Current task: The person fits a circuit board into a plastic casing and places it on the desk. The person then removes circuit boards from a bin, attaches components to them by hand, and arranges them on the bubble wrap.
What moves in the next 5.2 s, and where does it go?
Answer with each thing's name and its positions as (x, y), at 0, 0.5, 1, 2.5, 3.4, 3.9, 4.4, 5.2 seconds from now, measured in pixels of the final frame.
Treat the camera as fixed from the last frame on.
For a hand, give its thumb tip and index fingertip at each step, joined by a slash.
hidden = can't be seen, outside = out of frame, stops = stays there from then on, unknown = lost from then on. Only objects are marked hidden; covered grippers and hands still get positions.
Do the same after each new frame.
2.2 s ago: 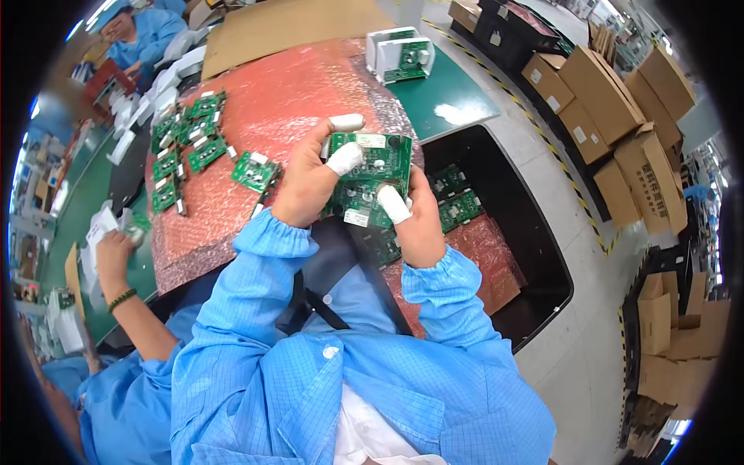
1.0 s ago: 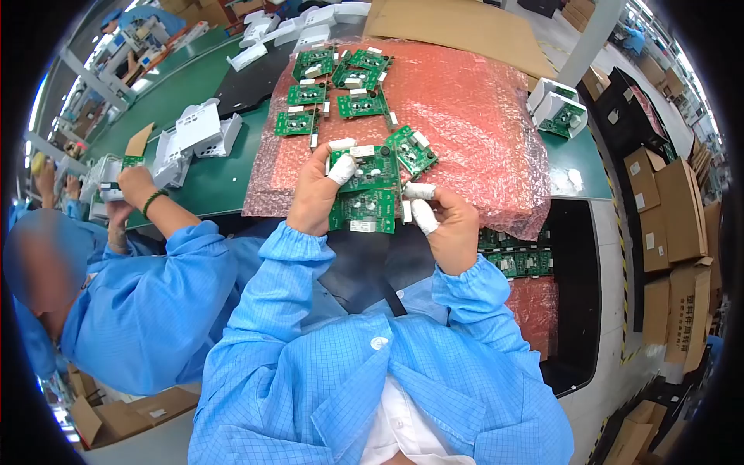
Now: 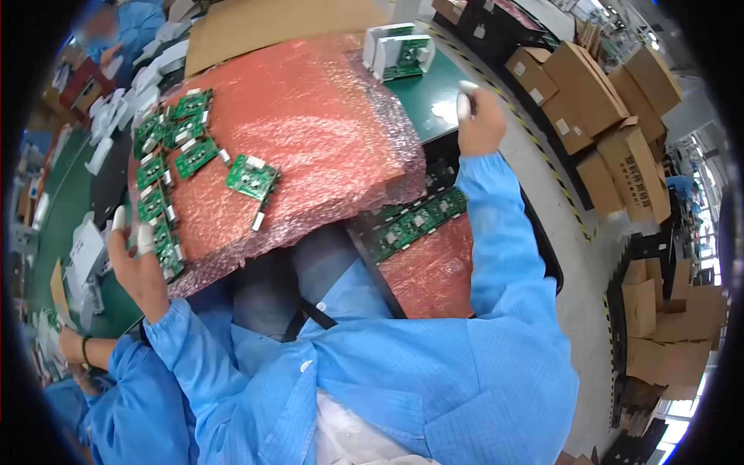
green circuit board pair: (388, 241) (388, 241) (383, 242) (415, 248) (443, 227) (469, 214) (470, 215) (467, 206)
left hand: (142, 224)/(124, 210) (369, 181)/(368, 153) (377, 189)/(377, 157) (385, 216)/(389, 200) (406, 177)/(409, 159) (467, 172)/(467, 156) (452, 183)/(456, 165) (445, 173)/(441, 147)
right hand: (461, 99)/(462, 87) (469, 170)/(475, 166) (374, 260)/(375, 268) (409, 258)/(412, 231) (444, 240)/(435, 218) (462, 230)/(456, 210) (455, 232)/(450, 213) (443, 216)/(450, 199)

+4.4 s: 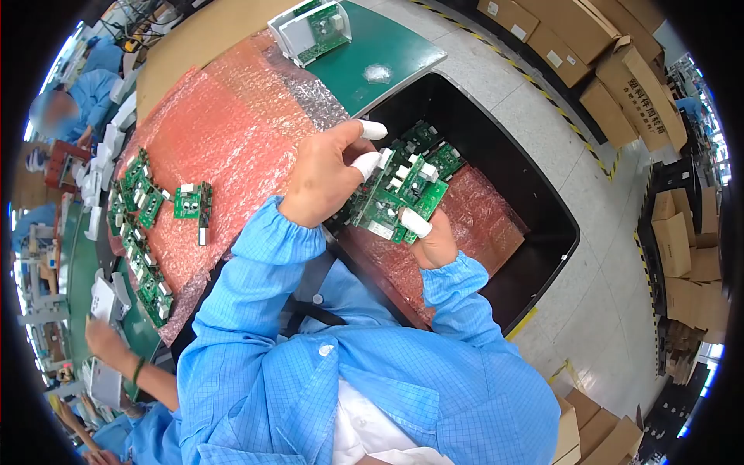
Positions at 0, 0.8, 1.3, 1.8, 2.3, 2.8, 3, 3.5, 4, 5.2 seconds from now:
green circuit board pair: (398, 195) (390, 184) (300, 193) (278, 197) (174, 163) (120, 154) (142, 126) (151, 123) (143, 124) (143, 124)
left hand: (375, 159)/(377, 136) (368, 149)/(361, 118) (285, 160)/(288, 135) (260, 167)/(260, 144) (157, 145)/(154, 126) (105, 159)/(103, 160) (124, 128)/(125, 129) (140, 121)/(133, 118) (294, 165)/(304, 124) unknown
right hand: (405, 212)/(400, 189) (386, 197)/(395, 173) (353, 199)/(348, 172) (338, 199)/(336, 190) (354, 99)/(356, 91) (375, 65)/(377, 56) (374, 63)/(376, 56) (373, 63)/(375, 55) (377, 62)/(377, 53) (443, 187)/(443, 189)

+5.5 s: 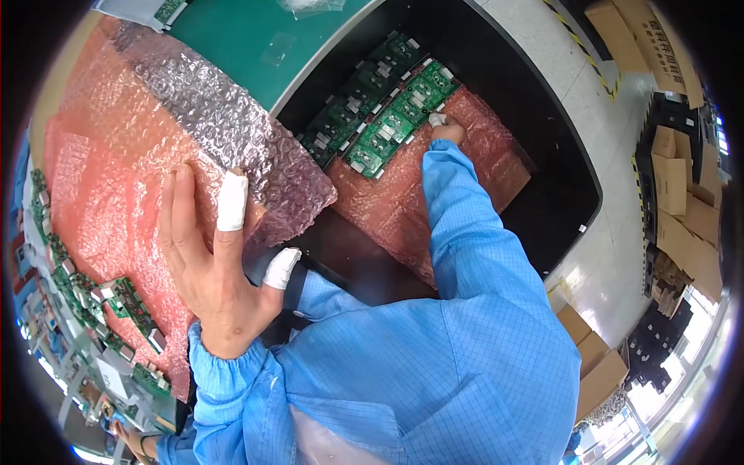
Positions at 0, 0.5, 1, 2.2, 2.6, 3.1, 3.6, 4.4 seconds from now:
green circuit board pair: (372, 151) (372, 151) (372, 151) (369, 161) (382, 165) (323, 348) (331, 333) (320, 267)
left hand: (300, 244)/(229, 171) (264, 246)/(229, 182) (262, 268)/(226, 208) (268, 253)/(238, 195) (267, 267)/(227, 215) (267, 384)/(242, 347) (259, 351)/(235, 328) (284, 292)/(230, 217)
right hand: (430, 117)/(430, 117) (466, 63)/(466, 51) outside (372, 156)/(394, 154) (383, 172)/(394, 158) (336, 324)/(340, 272) (342, 328)/(341, 277) (332, 297)/(350, 236)

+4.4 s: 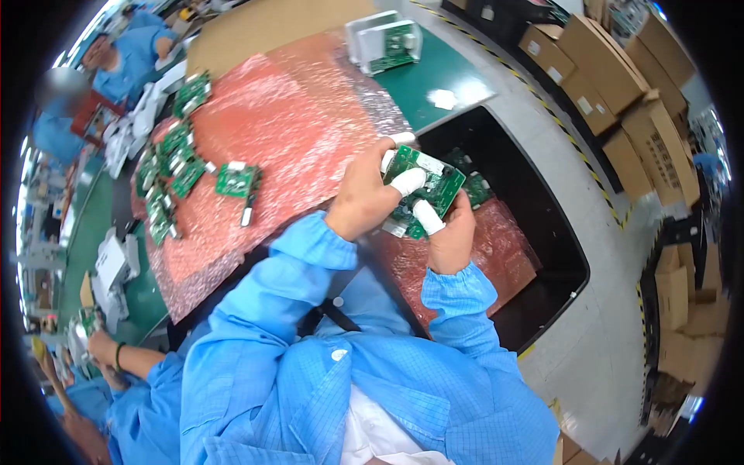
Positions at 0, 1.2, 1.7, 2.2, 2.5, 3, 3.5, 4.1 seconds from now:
green circuit board pair: (418, 192) (202, 236) (205, 223) stops
green circuit board pair: (449, 204) (449, 204) (449, 204) (449, 204) (449, 204) (450, 203) (448, 205) (431, 227)
left hand: (412, 176)/(406, 142) (176, 228)/(169, 211) (183, 210)/(162, 192) (261, 209)/(247, 176) (355, 188)/(351, 156) (367, 192)/(355, 153) (368, 195)/(362, 151) (359, 192)/(361, 170)
right hand: (421, 204)/(437, 182) (257, 231)/(255, 213) (344, 219)/(344, 203) (457, 86)/(455, 78) (481, 119)/(481, 110) (446, 220)/(449, 226) (444, 214)/(454, 215) (437, 237)/(442, 214)

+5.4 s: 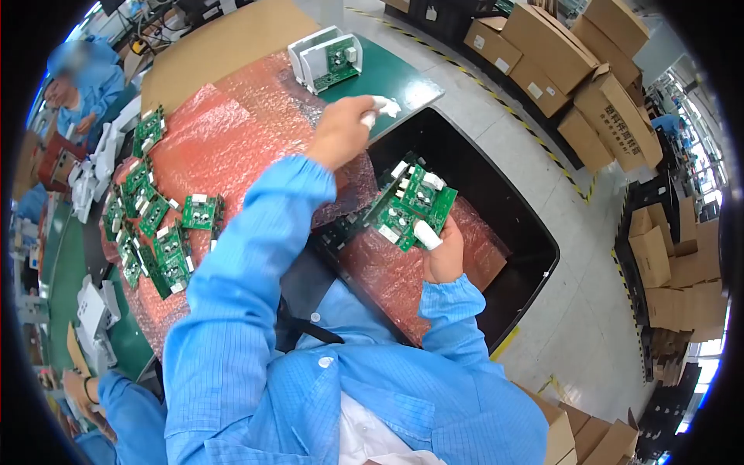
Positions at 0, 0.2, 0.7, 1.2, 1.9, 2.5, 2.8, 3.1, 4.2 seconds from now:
green circuit board pair: (412, 207) (367, 206) (301, 212) (279, 226) (278, 230) (264, 229) (210, 263) (138, 312) (145, 303)
left hand: (374, 116)/(382, 104) (347, 165)/(355, 153) (287, 188)/(287, 163) (267, 205)/(256, 173) (264, 211)/(259, 181) (250, 216)/(241, 187) (193, 251)/(179, 223) (126, 311)/(114, 297) (314, 186)/(310, 160)
right hand: (417, 225)/(425, 204) (375, 218)/(384, 192) (351, 216)/(351, 202) (330, 231)/(330, 219) (323, 246)/(324, 231) (312, 238)/(313, 211) (278, 249)/(273, 224) (284, 238)/(280, 220) (400, 100)/(398, 89)

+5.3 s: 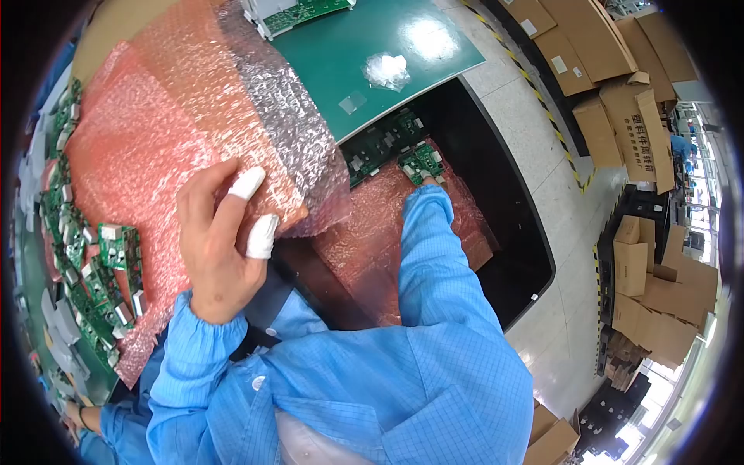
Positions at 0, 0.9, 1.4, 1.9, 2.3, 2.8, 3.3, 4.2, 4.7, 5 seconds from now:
green circuit board pair: (421, 163) (336, 372) (415, 300) (418, 313) (335, 374) (288, 386) (266, 363) (79, 148) (76, 158) (49, 223)
left hand: (269, 214)/(253, 174) (286, 300)/(288, 261) (380, 73)/(393, 44) (390, 214)/(376, 149) (326, 316)/(303, 205) (272, 310)/(262, 219) (247, 282)/(229, 213) (73, 127)/(74, 107) (71, 131)/(56, 108) (277, 129)/(280, 59)
right hand: (423, 169)/(428, 167) (352, 301)/(375, 256) (412, 280)/(432, 244) (403, 262)/(438, 229) (366, 292)/(380, 251) (336, 321)/(352, 268) (336, 317)/(342, 290) (348, 203)/(361, 170) (395, 69)/(383, 52) (454, 112)/(464, 96)

